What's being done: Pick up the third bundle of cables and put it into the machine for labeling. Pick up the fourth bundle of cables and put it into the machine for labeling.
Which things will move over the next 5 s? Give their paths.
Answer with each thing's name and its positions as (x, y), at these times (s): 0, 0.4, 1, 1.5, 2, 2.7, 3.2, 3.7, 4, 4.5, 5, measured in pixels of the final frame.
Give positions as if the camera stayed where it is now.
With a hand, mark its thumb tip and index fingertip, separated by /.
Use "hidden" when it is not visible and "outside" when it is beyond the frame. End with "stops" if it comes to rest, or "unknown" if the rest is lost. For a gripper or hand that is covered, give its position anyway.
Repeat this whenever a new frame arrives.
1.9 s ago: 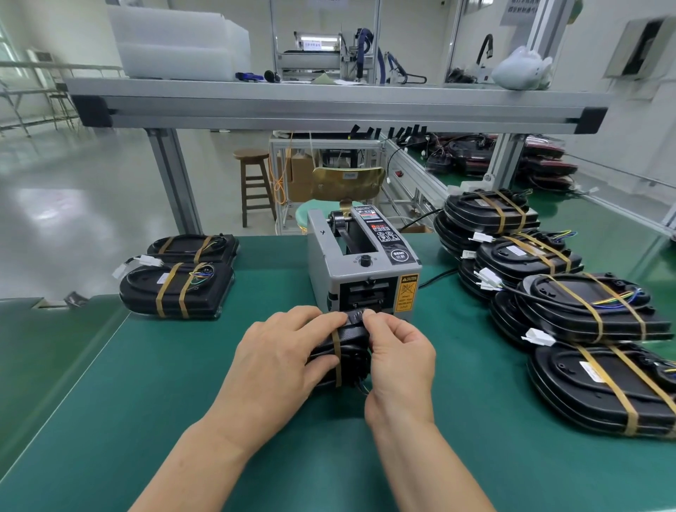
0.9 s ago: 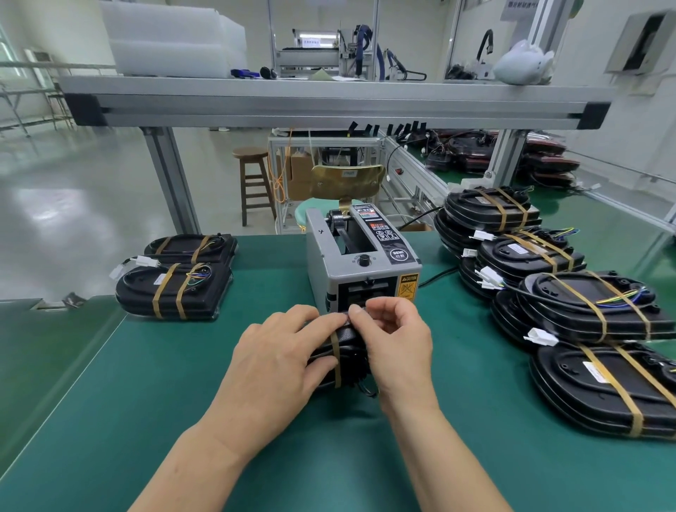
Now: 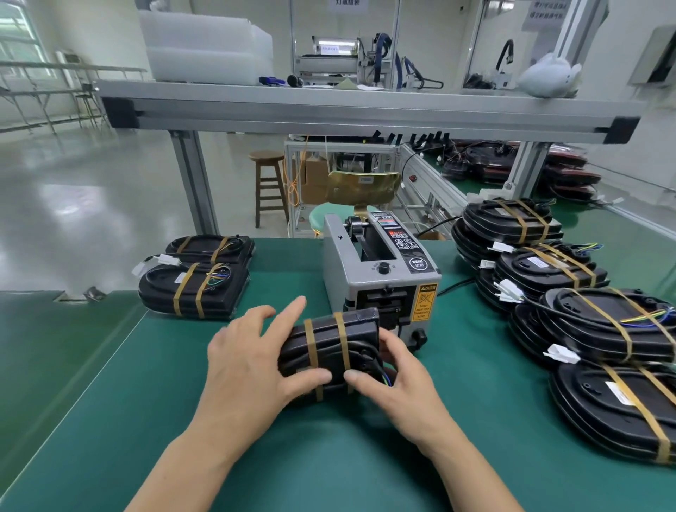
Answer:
black banded unit with cable: (322, 355) (272, 342) (184, 337) (185, 347) (163, 339) stops
black banded unit with cable: (511, 221) (511, 221) (511, 221) (511, 221) (511, 221) (493, 223) (490, 221) (488, 227) (448, 271) (358, 318) (344, 331)
left hand: (329, 376)/(302, 302) (230, 361)/(207, 335) (126, 316)/(109, 309) (146, 286)/(120, 279) (380, 236)/(393, 231) (476, 213)/(464, 223) (486, 211)/(478, 210) (479, 227)/(454, 193) (427, 304)/(428, 237) (393, 306)/(350, 233) (346, 297)/(323, 276)
right hand: (346, 377)/(358, 333) (289, 355)/(318, 320) (177, 337)/(210, 343) (194, 317)/(215, 333) (382, 249)/(369, 248) (553, 218)/(557, 212) (534, 213)/(541, 220) (544, 212)/(570, 194) (495, 268)/(527, 223) (378, 328)/(381, 245) (414, 284)/(411, 272)

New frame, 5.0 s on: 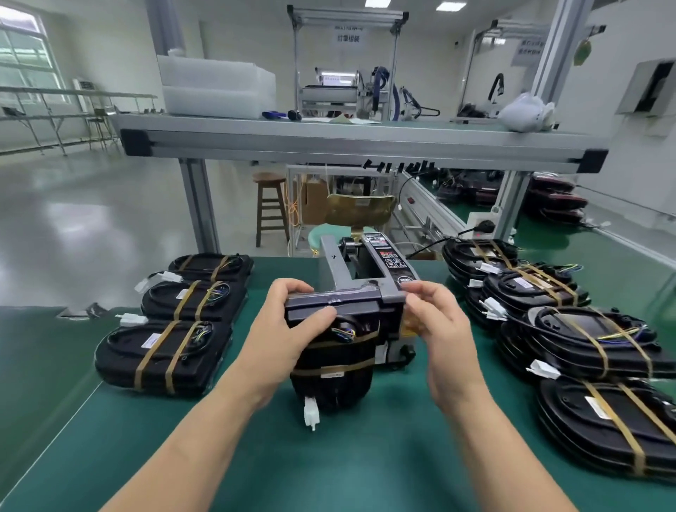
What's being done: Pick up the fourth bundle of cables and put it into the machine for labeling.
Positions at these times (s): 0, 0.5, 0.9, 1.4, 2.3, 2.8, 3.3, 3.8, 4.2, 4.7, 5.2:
black banded unit with cable: (338, 346) (312, 342) (313, 347) (329, 350) (325, 351) (328, 351) (320, 350) (328, 357) (332, 367) stops
left hand: (337, 312)/(317, 292) (307, 305)/(290, 288) (303, 312)/(289, 293) (313, 322)/(323, 294) (325, 301)/(320, 305) (319, 302)/(321, 307) (287, 302)/(284, 305) (283, 328)/(289, 316) (319, 361)/(310, 317) (314, 365)/(301, 326) (304, 373)/(296, 320)
right hand: (401, 301)/(399, 290) (389, 326)/(388, 327) (381, 324)/(382, 325) (388, 317)/(387, 320) (330, 307)/(325, 314) (331, 296)/(372, 297) (355, 324)/(344, 308) (332, 374)/(348, 309) (343, 364)/(349, 328) (386, 320)/(385, 326) (387, 320)/(389, 320)

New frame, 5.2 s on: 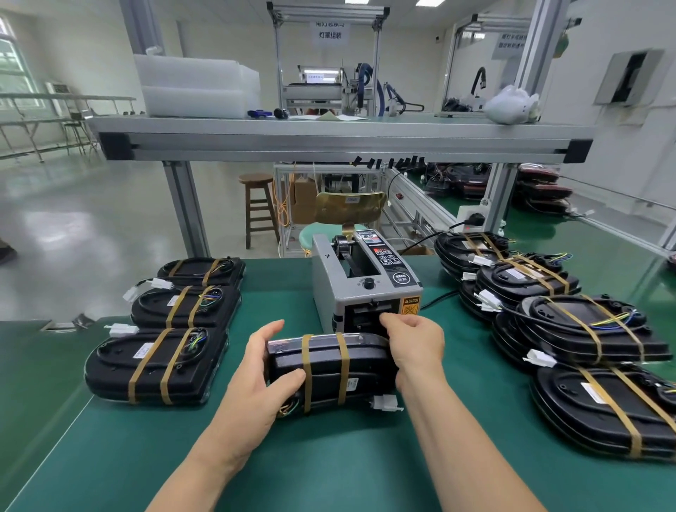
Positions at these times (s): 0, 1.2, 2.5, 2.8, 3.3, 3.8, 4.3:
black banded unit with cable: (331, 371) (338, 369) (343, 368) (340, 367) (317, 372) (323, 371) (332, 371)
left hand: (302, 376)/(291, 323) (320, 377)/(307, 346) (300, 349)/(308, 350) (293, 346)/(299, 332) (268, 334)/(285, 342) (346, 362)/(323, 346) (337, 381)/(325, 343)
right hand: (383, 317)/(385, 317) (307, 352)/(300, 367) (311, 342)/(326, 344) (401, 313)/(397, 309) (381, 319)/(378, 324) (383, 317)/(380, 321) (356, 329)/(350, 345)

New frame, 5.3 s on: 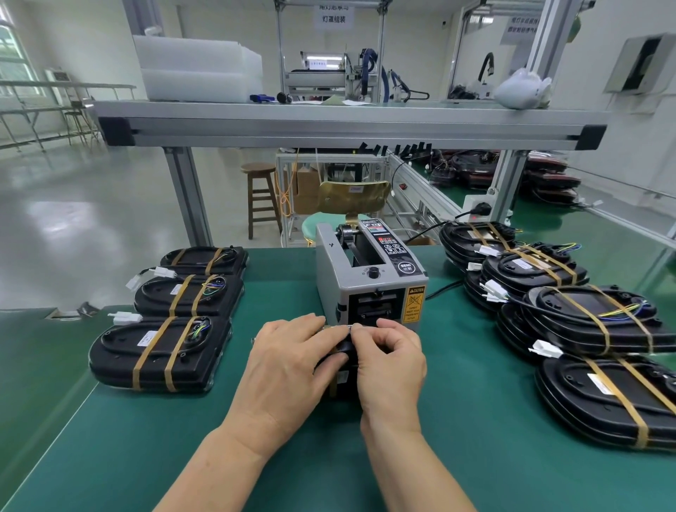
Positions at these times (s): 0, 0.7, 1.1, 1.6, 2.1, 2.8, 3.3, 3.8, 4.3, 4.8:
black banded unit with cable: (333, 362) (331, 362) (332, 357) (339, 348) (317, 350) (316, 350) (323, 352) stops
left hand: (341, 351)/(342, 333) (340, 361)/(329, 340) (344, 350)/(347, 318) (330, 348)/(308, 288) (314, 346)/(305, 317) (330, 343)/(321, 310) (330, 333)/(322, 305) (328, 331)/(325, 303) (325, 329)/(326, 308) (329, 332)/(328, 309)
right hand: (353, 324)/(351, 336) (348, 318)/(373, 317) (394, 321)/(376, 330) (346, 362)/(363, 313) (388, 327)/(385, 323) (379, 304)/(375, 309) (345, 299)/(340, 307) (339, 304)/(336, 316) (331, 301)/(333, 305) (331, 290)/(358, 299)

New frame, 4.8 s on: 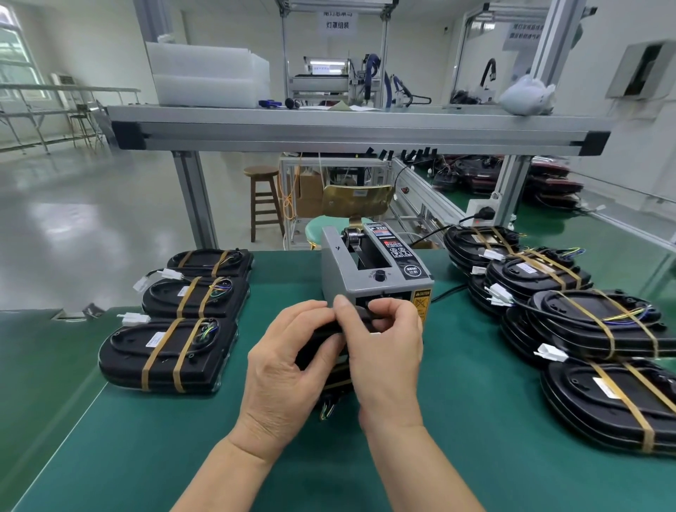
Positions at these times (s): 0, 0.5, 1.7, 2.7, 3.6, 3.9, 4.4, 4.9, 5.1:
black banded unit with cable: (332, 354) (338, 351) (365, 358) (345, 362) (346, 358) (344, 359) (344, 363) (352, 354) (356, 355)
left hand: (338, 333)/(337, 311) (347, 343)/(325, 298) (333, 381)/(331, 332) (319, 383)/(311, 339) (332, 372)/(323, 340) (318, 345)/(325, 348) (315, 343)/(323, 351) (320, 336)/(323, 346) (318, 335)/(326, 338)
right hand: (341, 292)/(367, 301) (325, 307)/(362, 295) (418, 316)/(411, 307) (404, 302)/(405, 308) (329, 344)/(326, 361) (327, 347)/(325, 366) (320, 335)/(353, 329) (335, 324)/(357, 315) (393, 311)/(392, 315)

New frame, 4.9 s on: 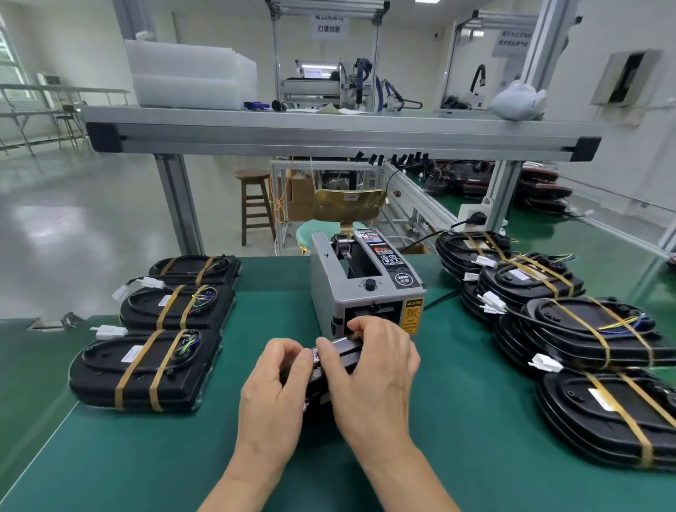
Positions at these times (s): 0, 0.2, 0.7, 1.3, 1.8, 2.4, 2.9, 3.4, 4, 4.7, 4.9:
black banded unit with cable: (340, 369) (345, 371) (348, 370) (347, 369) (338, 375) (328, 380) (328, 374) (330, 374) (328, 374) (327, 373) (293, 368)
left hand: (307, 351)/(310, 362) (305, 349)/(313, 353) (343, 365)/(334, 350) (347, 377)/(335, 351) (334, 386)/(329, 355) (325, 389)/(329, 337) (347, 371)/(360, 341) (346, 372)/(363, 337) (349, 369)/(371, 335) (335, 382)/(333, 329) (298, 374)/(297, 333)
right hand: (322, 338)/(346, 328) (383, 323)/(383, 328) (398, 316)/(394, 329) (404, 327)/(402, 328) (385, 324)/(384, 326) (380, 319)/(383, 321) (381, 341)/(379, 343) (375, 341)/(374, 346) (373, 323)/(392, 333) (366, 318)/(371, 334) (399, 345)/(385, 354)

